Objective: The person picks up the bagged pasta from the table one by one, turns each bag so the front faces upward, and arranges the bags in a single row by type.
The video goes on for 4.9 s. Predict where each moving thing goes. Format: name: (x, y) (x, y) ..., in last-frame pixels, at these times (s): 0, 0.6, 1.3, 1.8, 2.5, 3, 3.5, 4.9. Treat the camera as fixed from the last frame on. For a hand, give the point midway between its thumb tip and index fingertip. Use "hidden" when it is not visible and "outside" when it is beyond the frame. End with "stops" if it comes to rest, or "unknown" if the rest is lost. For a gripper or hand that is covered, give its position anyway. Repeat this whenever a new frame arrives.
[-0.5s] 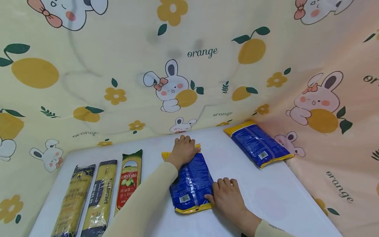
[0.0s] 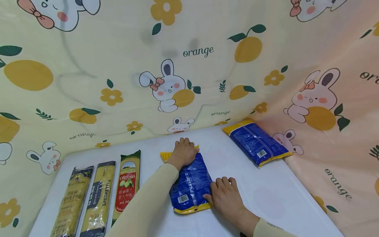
blue and yellow orecchiette pasta bag: (189, 180) (187, 179) (191, 160) (186, 170) (173, 170) (162, 184) (162, 185) (165, 179)
left hand: (198, 148) (191, 147) (173, 133) (170, 137) (160, 144) (142, 159) (148, 164) unknown
right hand: (213, 193) (216, 192) (215, 174) (207, 180) (180, 195) (187, 196) (188, 198) (195, 190)

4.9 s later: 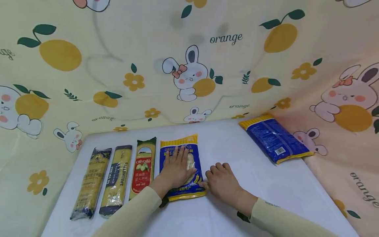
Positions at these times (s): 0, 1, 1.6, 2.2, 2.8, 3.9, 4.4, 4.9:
blue and yellow orecchiette pasta bag: (274, 139) (273, 137) (271, 141) (237, 155) (233, 161) (225, 171) (227, 173) (228, 173)
right hand: (210, 182) (272, 137) (269, 142) (235, 162) (225, 165) (225, 179) (251, 188) (252, 191)

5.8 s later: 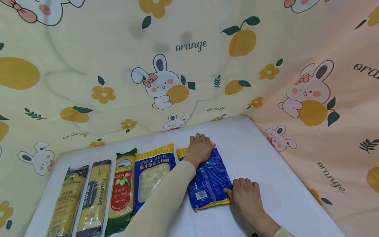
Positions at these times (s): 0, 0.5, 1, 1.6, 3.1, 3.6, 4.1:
blue and yellow orecchiette pasta bag: (207, 176) (216, 161) (214, 159) (203, 165) (197, 169) (204, 162) (200, 162)
left hand: (213, 144) (207, 128) (196, 131) (183, 138) (183, 145) (195, 144) (202, 164)
right hand: (234, 190) (244, 171) (232, 171) (205, 188) (222, 178) (224, 172) (211, 159)

